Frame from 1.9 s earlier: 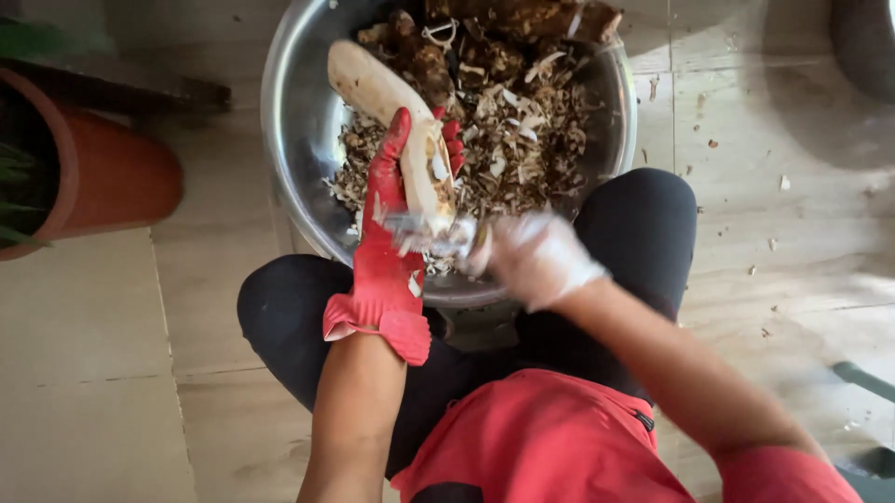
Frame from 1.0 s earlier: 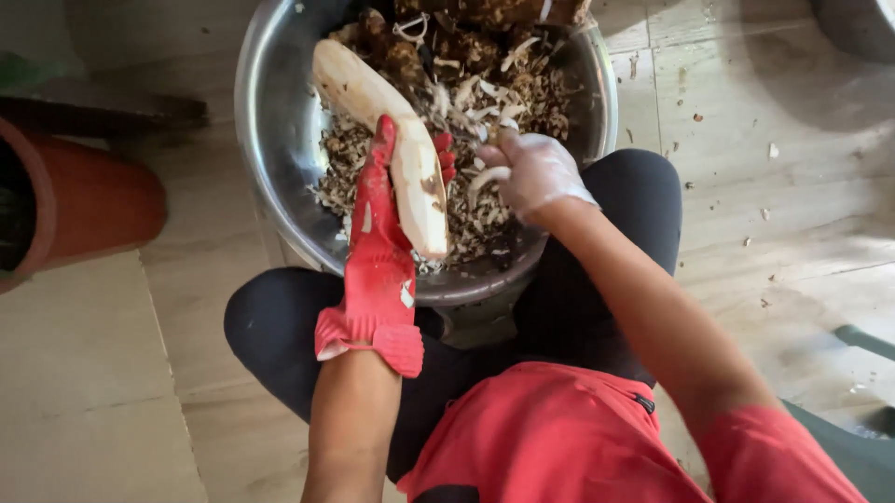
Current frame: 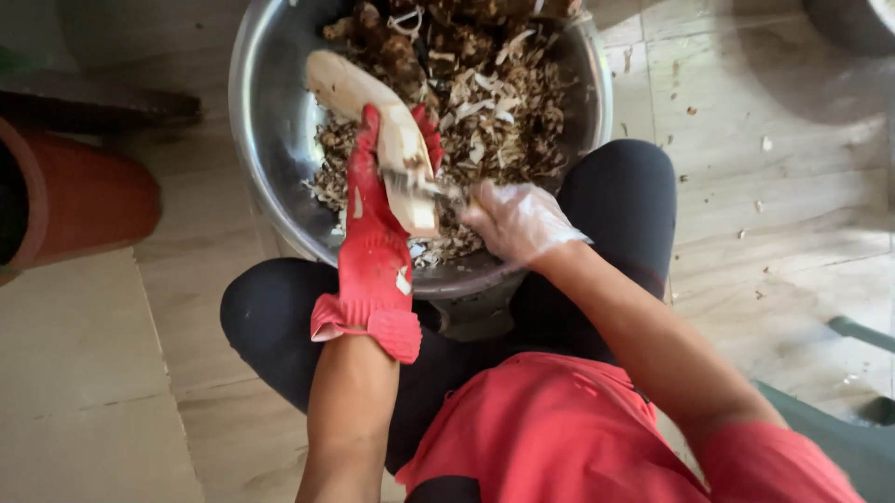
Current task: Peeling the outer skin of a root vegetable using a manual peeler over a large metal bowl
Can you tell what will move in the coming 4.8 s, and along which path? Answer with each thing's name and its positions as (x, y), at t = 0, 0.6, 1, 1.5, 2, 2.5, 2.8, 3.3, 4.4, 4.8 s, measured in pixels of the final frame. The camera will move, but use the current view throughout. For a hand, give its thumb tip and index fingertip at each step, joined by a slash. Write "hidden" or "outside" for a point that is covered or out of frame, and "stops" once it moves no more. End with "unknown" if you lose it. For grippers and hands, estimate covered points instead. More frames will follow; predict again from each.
long pale peeled root vegetable: (394, 131) (400, 135) (400, 129) (397, 128) (414, 143) (430, 139) (407, 137) (391, 141) (382, 163) (385, 159)
metal peeler with yellow handle: (441, 191) (459, 151) (456, 212) (463, 202) (437, 155) (463, 121) (454, 169) (431, 207) (479, 159) (475, 166)
left hand: (366, 108)/(416, 113) (383, 123)/(425, 124) (372, 115)/(423, 107) (364, 113)/(418, 104) (381, 135)/(428, 129) (412, 135)/(451, 136) (395, 122)/(430, 119) (389, 127)/(409, 105) (449, 141)/(451, 177) (448, 210)/(419, 215)
right hand: (482, 212)/(483, 196) (482, 189)/(505, 182) (478, 234)/(493, 218) (481, 222)/(494, 206) (468, 188)/(482, 173) (487, 151)/(499, 142) (476, 196)/(488, 186) (459, 236)/(469, 211) (492, 197)/(509, 181) (491, 199)/(519, 200)

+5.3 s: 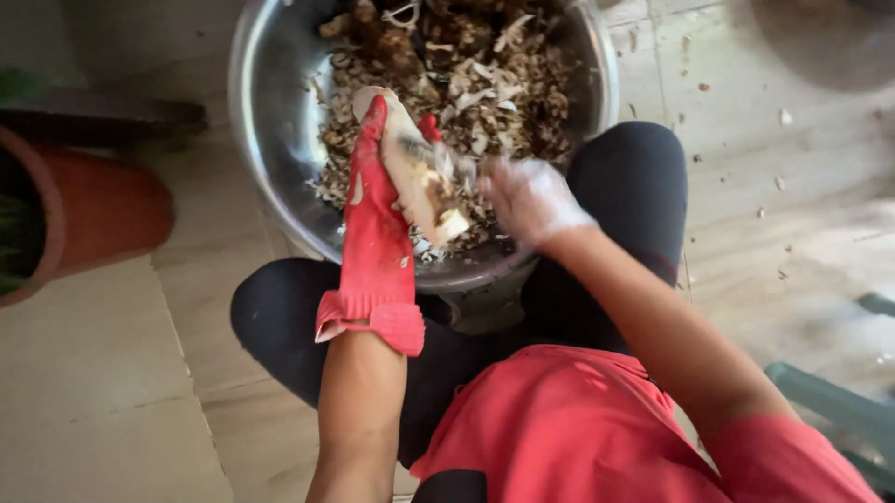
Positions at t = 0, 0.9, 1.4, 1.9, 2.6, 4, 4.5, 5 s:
long pale peeled root vegetable: (408, 163) (418, 163) (417, 168) (413, 157) (408, 158) (409, 146) (420, 145) (383, 148)
metal peeler with yellow handle: (454, 168) (450, 226) (463, 144) (451, 192) (459, 195) (455, 200) (500, 149) (481, 189)
left hand: (375, 109)/(408, 112) (384, 109)/(407, 112) (376, 110)/(426, 125) (371, 109)/(413, 105) (371, 106)/(410, 105) (368, 104)/(412, 92) (387, 109)/(431, 96) (369, 114)/(384, 110)
right hand: (489, 199)/(490, 194) (494, 226)/(503, 207) (488, 178)/(500, 175) (488, 194)/(506, 191) (491, 208)/(493, 192) (489, 207)/(504, 192) (535, 177)/(535, 177) (512, 212)/(510, 195)

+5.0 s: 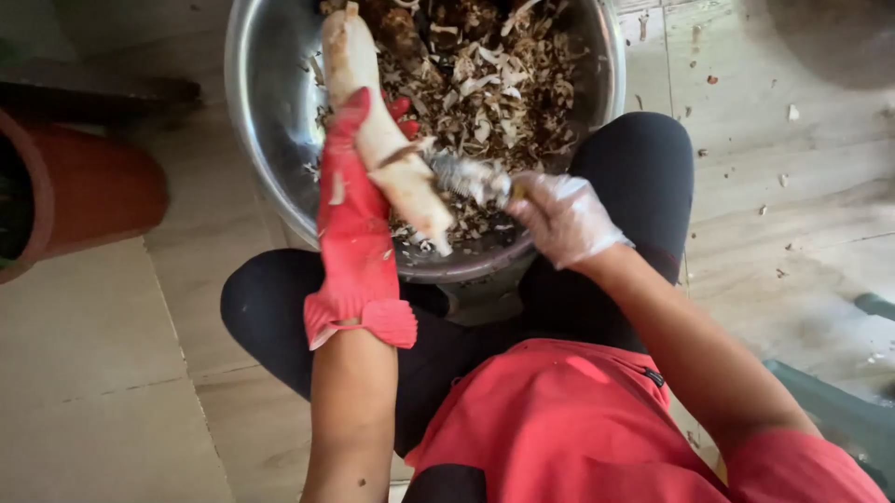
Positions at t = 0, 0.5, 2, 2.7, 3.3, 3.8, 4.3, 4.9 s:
long pale peeled root vegetable: (382, 137) (382, 126) (377, 128) (403, 113) (451, 132) (436, 152) (423, 166) (430, 168)
metal peeler with yellow handle: (482, 182) (441, 232) (443, 176) (436, 222) (490, 80) (458, 127) (456, 118) (485, 56)
left hand: (368, 101)/(384, 96) (361, 92)/(399, 76) (339, 95)/(409, 54) (374, 89)/(420, 59) (435, 143)/(454, 129) (462, 195)/(436, 146) (452, 202)/(426, 154) (451, 219)/(423, 151)
right hand: (514, 206)/(513, 188) (489, 224)/(487, 192) (472, 201)/(473, 189) (483, 213)/(497, 200) (510, 109)/(540, 113) (496, 134)/(503, 136) (483, 131)/(494, 139) (508, 86)/(527, 105)

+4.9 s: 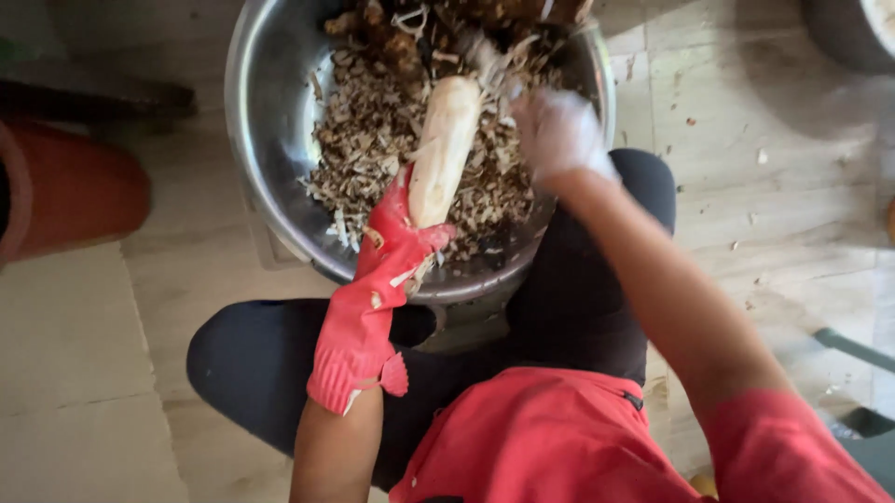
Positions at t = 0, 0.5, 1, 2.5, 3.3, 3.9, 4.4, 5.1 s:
long pale peeled root vegetable: (435, 179) (429, 180) (425, 178) (418, 181) (412, 174) (412, 184) (446, 209) (411, 198)
metal peeler with yellow handle: (495, 77) (475, 129) (492, 77) (477, 61) (448, 141) (472, 90) (480, 60) (447, 185)
left hand: (452, 231)/(430, 162) (457, 225)/(431, 173) (452, 221)/(430, 171) (412, 206)/(440, 186) (398, 187)/(433, 188) (394, 173)/(440, 181) (459, 222)/(457, 189) (383, 161)/(430, 186)
right hand: (515, 108)/(532, 127) (481, 146)/(502, 153) (498, 120)/(525, 128) (488, 112)/(504, 119) (473, 152)/(491, 151) (490, 109)/(497, 121) (482, 102)/(487, 110) (475, 214)/(481, 188)

